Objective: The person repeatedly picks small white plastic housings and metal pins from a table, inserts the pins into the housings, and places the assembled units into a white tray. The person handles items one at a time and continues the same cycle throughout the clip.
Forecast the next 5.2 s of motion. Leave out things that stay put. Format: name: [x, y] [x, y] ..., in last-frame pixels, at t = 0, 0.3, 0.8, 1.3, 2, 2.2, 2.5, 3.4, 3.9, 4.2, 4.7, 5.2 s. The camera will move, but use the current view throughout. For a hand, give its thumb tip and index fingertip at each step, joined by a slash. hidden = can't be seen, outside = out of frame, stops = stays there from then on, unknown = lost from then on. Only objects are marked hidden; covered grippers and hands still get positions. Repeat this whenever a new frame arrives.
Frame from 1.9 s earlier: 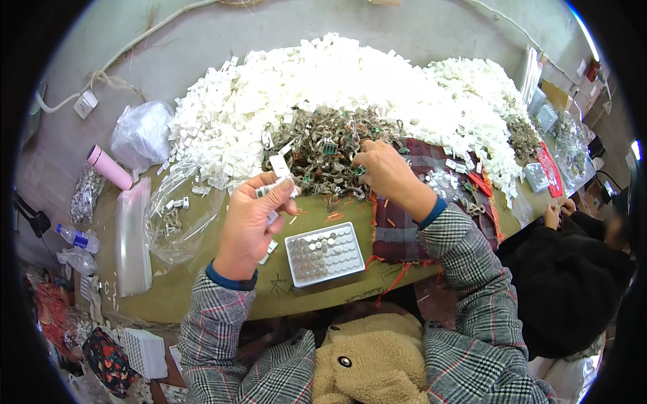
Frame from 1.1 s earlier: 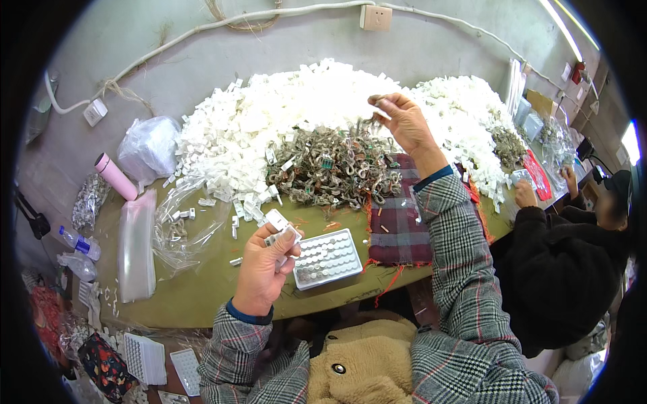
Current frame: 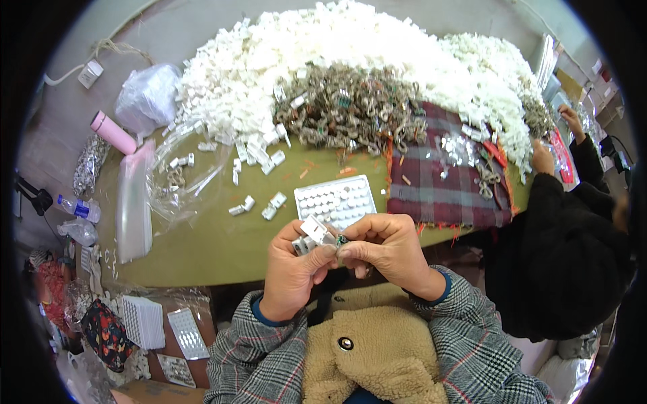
bunch of white plastic housings: [313, 235] [313, 258] [317, 262] [322, 254] [314, 253] [313, 260] [320, 270] [332, 265] [332, 271] [325, 262] [324, 260] [319, 253]
coiled light wire with green circuit board: [343, 241] [343, 258] [351, 264] [342, 259] [333, 255] [337, 260] [345, 265] hidden hidden [344, 275] [342, 278] [345, 261]
left hand: [330, 243]/[323, 231] [336, 263]/[323, 252] [337, 272]/[328, 260] [331, 261]/[330, 255] [333, 262]/[328, 248] [335, 265]/[324, 253] [343, 275]/[327, 263] [336, 271]/[337, 266] [341, 276]/[341, 273] [324, 265]/[327, 260] [321, 264]/[327, 255] [316, 256]/[325, 247]
right hand: [342, 246]/[340, 240] [350, 261]/[337, 256] [357, 258]/[353, 261] [350, 262]/[350, 261] [343, 267]/[338, 255] [349, 267]/[347, 257] [353, 272]/[355, 262] [354, 277]/[357, 267] [355, 265]/[355, 259] [359, 207]/[359, 198] [362, 196]/[355, 183] [355, 208]/[349, 200]

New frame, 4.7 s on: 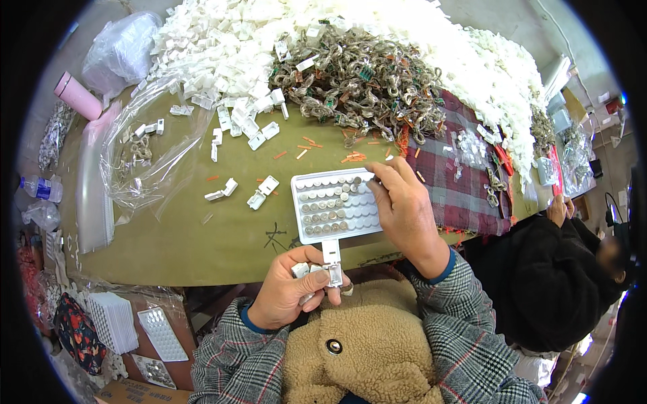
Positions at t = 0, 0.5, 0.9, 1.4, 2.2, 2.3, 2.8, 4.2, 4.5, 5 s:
bunch of white plastic housings: [326, 267] [320, 258] [323, 270] [318, 269] [320, 264] [318, 263] [314, 262] [389, 279] [413, 283] [441, 265]
coiled light wire with green circuit board: [347, 289] [351, 268] hidden hidden [350, 276] [350, 273] hidden [395, 291] [408, 281] [426, 267]
left hand: [322, 271]/[329, 260] [317, 262]/[326, 250] [325, 275]/[330, 264] [324, 273]/[328, 270] [326, 271]/[328, 265] [323, 268]/[327, 261] [320, 266]/[321, 261] [389, 280]/[391, 278] [390, 254]/[404, 264] [428, 253]/[431, 252]
right hand: [372, 190]/[367, 175] [364, 204]/[360, 195] [348, 280]/[343, 274] [344, 289]/[332, 278] [363, 188]/[353, 177] [362, 187]/[356, 178] [339, 272]/[338, 265] [393, 268]/[398, 265] [412, 299]/[424, 283] [452, 265]/[464, 254]

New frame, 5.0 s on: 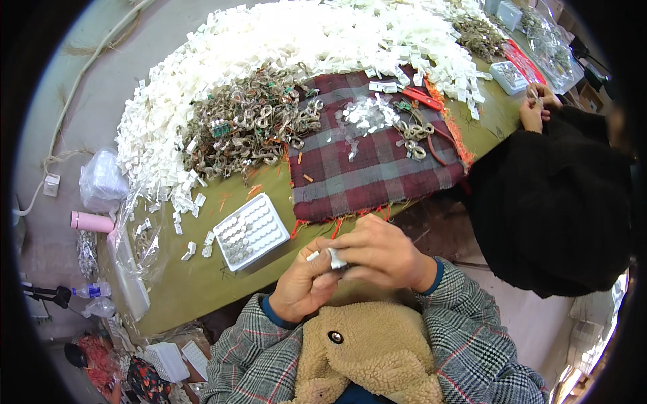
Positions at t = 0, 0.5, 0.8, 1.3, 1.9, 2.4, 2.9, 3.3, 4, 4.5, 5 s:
bunch of white plastic housings: [334, 259] [330, 248] [319, 247] [295, 280] [262, 331] [152, 221] [141, 236] stops
white hinged plastic housing: [189, 251] [189, 251] [189, 251] [189, 251] [189, 251] [189, 251] [191, 251] [193, 251] [257, 304] [223, 270] [230, 268]
coiled light wire with green circuit board: [328, 262] [349, 243] [330, 235] hidden hidden hidden hidden hidden hidden hidden hidden
coiled light wire with green circuit board: hidden hidden hidden hidden hidden hidden hidden hidden hidden [242, 168] [260, 130]
left hand: [322, 250]/[332, 246] [317, 235]/[327, 231] [305, 244]/[314, 228] [282, 279]/[291, 265] [258, 327]/[265, 315] [157, 230]/[152, 223] [199, 234]/[192, 232] [204, 256]/[197, 253] [265, 305]/[273, 295] [233, 272]/[227, 264] [245, 269]/[230, 262]
right hand: [350, 254]/[349, 241] [346, 197]/[344, 189] [334, 224]/[331, 219] [305, 274]/[298, 272] [275, 324]/[269, 325] [291, 288]/[285, 284] [308, 263]/[304, 259] [293, 280]/[289, 273] [278, 309]/[275, 301] [257, 181]/[254, 176] [245, 116]/[248, 115]

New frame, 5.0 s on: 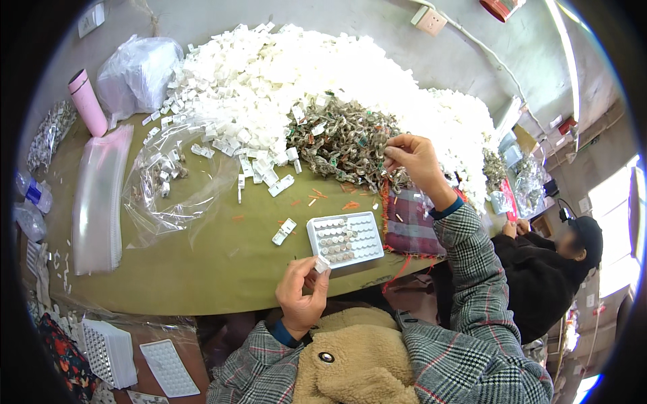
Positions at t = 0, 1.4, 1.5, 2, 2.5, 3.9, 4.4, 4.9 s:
white hinged plastic housing: [321, 265] [390, 265] [397, 264] [404, 276] [385, 281] [367, 269] [369, 283] [379, 292]
coiled light wire with green circuit board: [389, 164] [402, 280] [405, 276] [415, 269] [385, 295] [366, 276] [377, 287] [380, 292]
left hand: [327, 271]/[318, 259] [377, 270]/[385, 266] [383, 268]/[391, 265] [401, 282]/[399, 279] [379, 289]/[376, 274] [355, 276]/[357, 269] [369, 291]/[360, 279] [378, 298]/[371, 286]
right hand: [387, 147]/[384, 146] [406, 269]/[399, 261] [404, 268]/[395, 258] [419, 267]/[412, 263] [388, 295]/[386, 285] [367, 290]/[372, 272] [376, 294]/[381, 281] [377, 294]/[383, 287]

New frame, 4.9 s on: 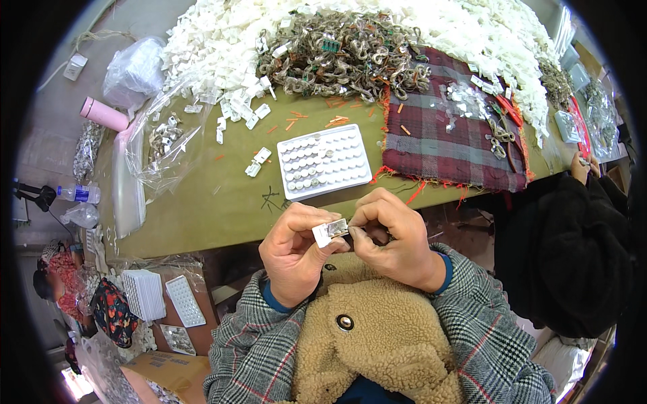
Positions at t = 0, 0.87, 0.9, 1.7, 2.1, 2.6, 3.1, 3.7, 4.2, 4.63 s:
white hinged plastic housing: [331, 231] [303, 215] [301, 215] [289, 206] [298, 203] [305, 215] [305, 212] [305, 210] [284, 197] [285, 206]
coiled light wire with green circuit board: [351, 230] [333, 229] [334, 219] [319, 215] [322, 229] [323, 232] [325, 235] [320, 230] [316, 225] [313, 222]
left hand: [340, 239]/[330, 222] [294, 218]/[312, 204] [293, 217]/[310, 202] [281, 209]/[298, 194] [288, 213]/[301, 196] [300, 227]/[310, 212] [297, 223]/[309, 210] [299, 224]/[310, 210] [287, 212]/[297, 206] [287, 212]/[298, 202]
right hand: [353, 234]/[358, 224] [363, 180]/[360, 171] [359, 174]/[356, 165] [341, 159]/[325, 144] [324, 197]/[322, 187] [321, 229]/[316, 220] [320, 223]/[308, 210] [316, 221]/[312, 213] [315, 217]/[292, 192] [339, 140]/[325, 131]

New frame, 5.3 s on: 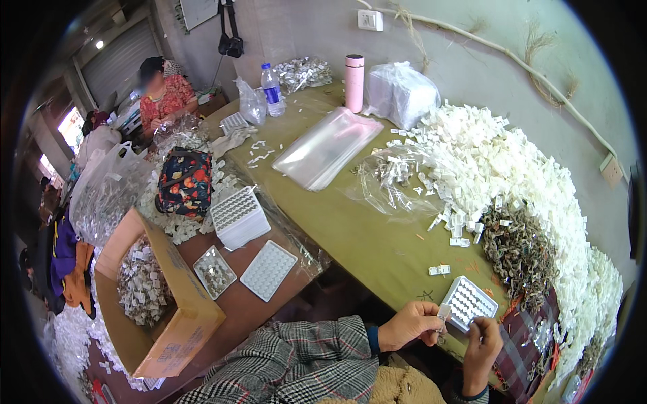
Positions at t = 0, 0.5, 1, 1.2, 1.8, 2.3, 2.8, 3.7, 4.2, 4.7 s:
white hinged plastic housing: [443, 316] [440, 341] [438, 347] [438, 346] [428, 362] [430, 364] [432, 367] [429, 369] [426, 376] [431, 365]
left hand: [442, 321]/[447, 320] [433, 345]/[441, 344] [427, 351]/[436, 349] [427, 348]/[435, 347] [421, 366]/[425, 366] [429, 354]/[430, 363] [435, 359]/[437, 362] [432, 362]/[432, 366] [430, 370]/[432, 372] [429, 359]/[439, 359]
right hand: [473, 327]/[476, 324] [447, 353]/[447, 352] [437, 357]/[443, 353] [430, 362]/[440, 352] [434, 358]/[432, 359] [424, 375]/[439, 366] [505, 368]/[508, 368] [519, 343]/[521, 341] [519, 336]/[521, 336] [447, 370]/[449, 369]

